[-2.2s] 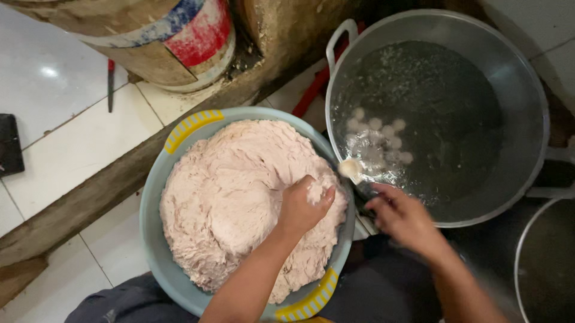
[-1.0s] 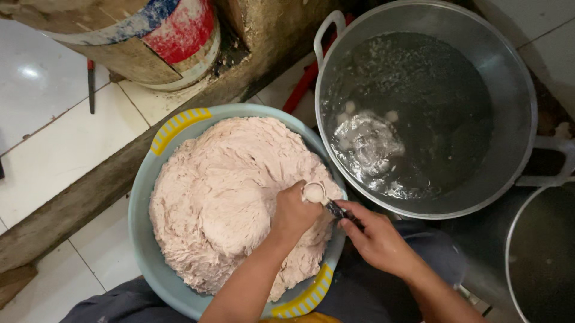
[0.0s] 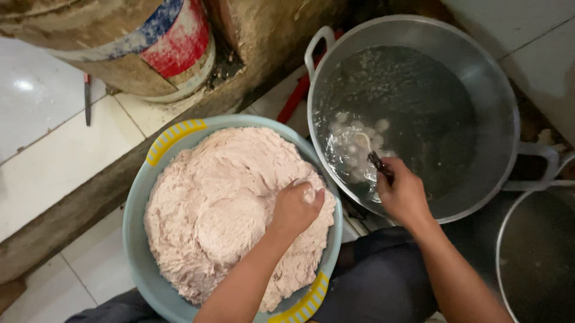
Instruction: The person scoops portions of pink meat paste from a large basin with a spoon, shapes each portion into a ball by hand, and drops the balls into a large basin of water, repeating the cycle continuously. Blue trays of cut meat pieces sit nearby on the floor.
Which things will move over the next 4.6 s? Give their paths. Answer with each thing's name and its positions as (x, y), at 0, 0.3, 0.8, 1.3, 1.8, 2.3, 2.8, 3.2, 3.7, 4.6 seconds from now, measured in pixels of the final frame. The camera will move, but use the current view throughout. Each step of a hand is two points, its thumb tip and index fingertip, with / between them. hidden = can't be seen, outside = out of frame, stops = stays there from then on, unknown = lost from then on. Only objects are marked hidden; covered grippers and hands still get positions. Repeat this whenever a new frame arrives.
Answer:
small white scoop spoon with black handle: (371, 155) (332, 195) (354, 174) (369, 146) (376, 163) (340, 187) (324, 199) (367, 170) (324, 203) (324, 203)
handful of pink meat paste: (308, 194) (310, 192) (295, 190) (297, 189) (299, 187) (301, 186) (308, 185) (304, 190) (308, 190) (309, 191)
left hand: (322, 191)/(311, 189) (322, 192)/(313, 183) (303, 184)/(297, 192) (302, 198)/(291, 191) (311, 190)/(275, 163) (313, 184)/(303, 185) (314, 196)/(306, 186) (321, 190)/(306, 186) (316, 199)/(308, 193) (318, 193)/(304, 184)
right hand: (378, 175)/(383, 160) (349, 218)/(346, 198) (365, 193)/(360, 179) (377, 163)/(379, 146) (386, 179)/(388, 164) (355, 206)/(351, 191) (341, 215)/(333, 199) (374, 188)/(376, 168) (342, 221)/(332, 204) (340, 220)/(329, 203)

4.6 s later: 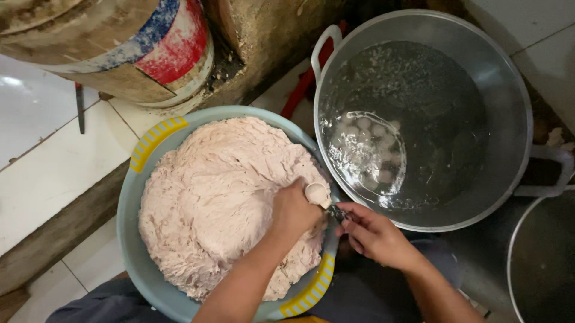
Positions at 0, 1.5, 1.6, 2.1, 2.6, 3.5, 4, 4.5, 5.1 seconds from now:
small white scoop spoon with black handle: (330, 206) (341, 189) (356, 180) (337, 198) (361, 178) (371, 171) (333, 204) (380, 162) (383, 170)
handful of pink meat paste: (314, 194) (313, 187) (314, 189) (317, 190) (317, 195) (327, 196) (318, 194) (287, 175) (250, 154)
left hand: (323, 196)/(309, 187) (323, 192)/(313, 184) (327, 191)/(310, 182) (330, 193)/(319, 186) (335, 196)/(313, 188) (340, 202)/(325, 195) (326, 197)/(320, 189) (258, 183)/(223, 179) (264, 151)/(253, 142)
right hand: (346, 224)/(335, 206) (356, 211)/(348, 187) (367, 201)/(365, 177) (351, 218)/(347, 195) (373, 195)/(367, 170) (379, 190)/(380, 167) (349, 224)/(342, 201) (387, 178)/(388, 157) (389, 188)/(393, 167)

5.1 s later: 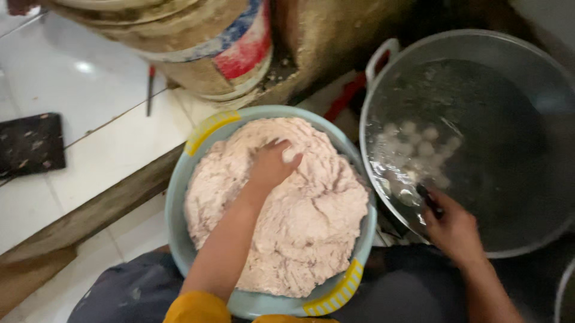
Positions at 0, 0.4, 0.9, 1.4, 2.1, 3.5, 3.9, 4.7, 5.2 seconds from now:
small white scoop spoon with black handle: (420, 188) (409, 186) (405, 196) (389, 208) (364, 221) (366, 216) (420, 188) (420, 183) (402, 194)
handful of pink meat paste: (289, 154) (319, 186) (331, 185) (333, 191) (351, 204) (350, 200) (347, 203) (364, 205) (357, 192)
left hand: (303, 153)/(294, 143) (329, 177)/(324, 194) (350, 191)/(345, 179) (357, 197)/(351, 191) (354, 208)/(345, 199) (359, 203)/(354, 196) (366, 204)/(349, 196) (377, 220)/(363, 198) (371, 191)/(362, 184)
right hand: (425, 207)/(432, 186) (413, 210)/(420, 188) (412, 220)/(413, 196) (397, 228)/(394, 209) (375, 236)/(365, 220) (382, 237)/(375, 225) (426, 206)/(431, 192) (425, 197)/(429, 180) (414, 214)/(417, 198)

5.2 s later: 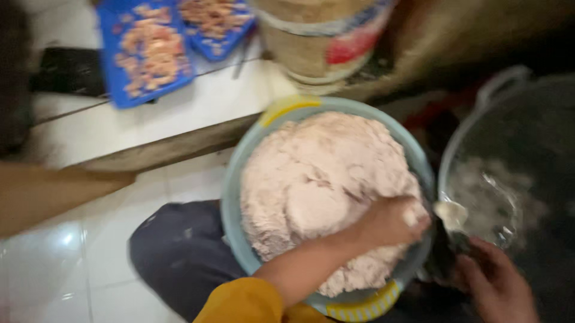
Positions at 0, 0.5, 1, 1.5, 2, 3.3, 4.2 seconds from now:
small white scoop spoon with black handle: (456, 233) (420, 239) (442, 241) (438, 241) (427, 247) (424, 241) (423, 246)
handful of pink meat paste: (412, 215) (395, 219) (395, 222) (397, 227) (395, 228) (403, 223) (399, 227)
left hand: (430, 219)/(421, 209) (406, 230)/(397, 212) (410, 230)/(397, 212) (406, 240)/(395, 219) (412, 235)/(398, 216) (415, 230)/(406, 222) (412, 236)/(403, 223)
right hand: (465, 259)/(472, 244) (434, 268)/(429, 248) (451, 270)/(453, 250) (452, 268)/(448, 247) (439, 278)/(438, 255) (436, 272)/(438, 249) (433, 279)/(435, 251)

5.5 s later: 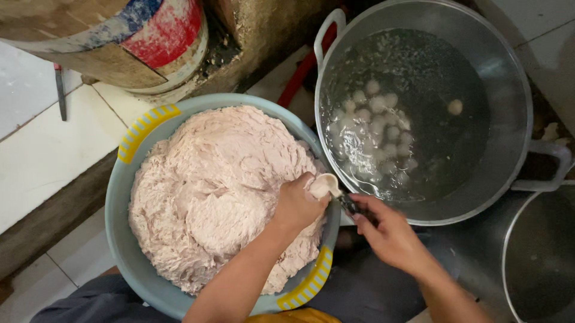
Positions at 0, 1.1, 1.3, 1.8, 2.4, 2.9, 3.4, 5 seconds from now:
small white scoop spoon with black handle: (339, 196) (333, 201) (332, 200) (378, 162) (333, 198) (381, 165) (334, 196) hidden
left hand: (328, 191)/(317, 182) (323, 192)/(316, 185) (323, 196)/(306, 175) (328, 163)/(313, 159) (327, 191)/(319, 180) (333, 192)/(315, 179) (324, 191)/(316, 178) (270, 157)/(262, 161)
right hand: (359, 220)/(354, 199) (352, 223)/(343, 203) (352, 218)/(341, 203) (390, 181)/(388, 160) (352, 221)/(344, 196) (384, 183)/(386, 161) (352, 214)/(342, 195) unknown

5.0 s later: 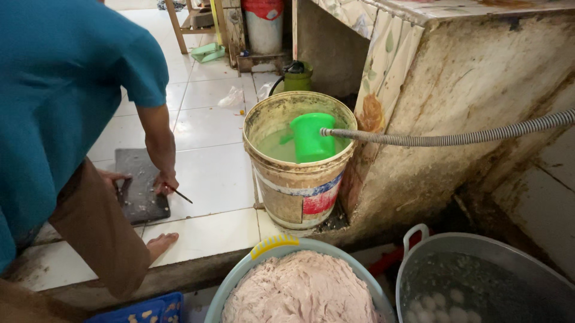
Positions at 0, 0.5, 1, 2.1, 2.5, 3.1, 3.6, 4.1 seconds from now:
left hand: (339, 321)/(330, 321) outside outside outside outside outside outside outside/(330, 309)

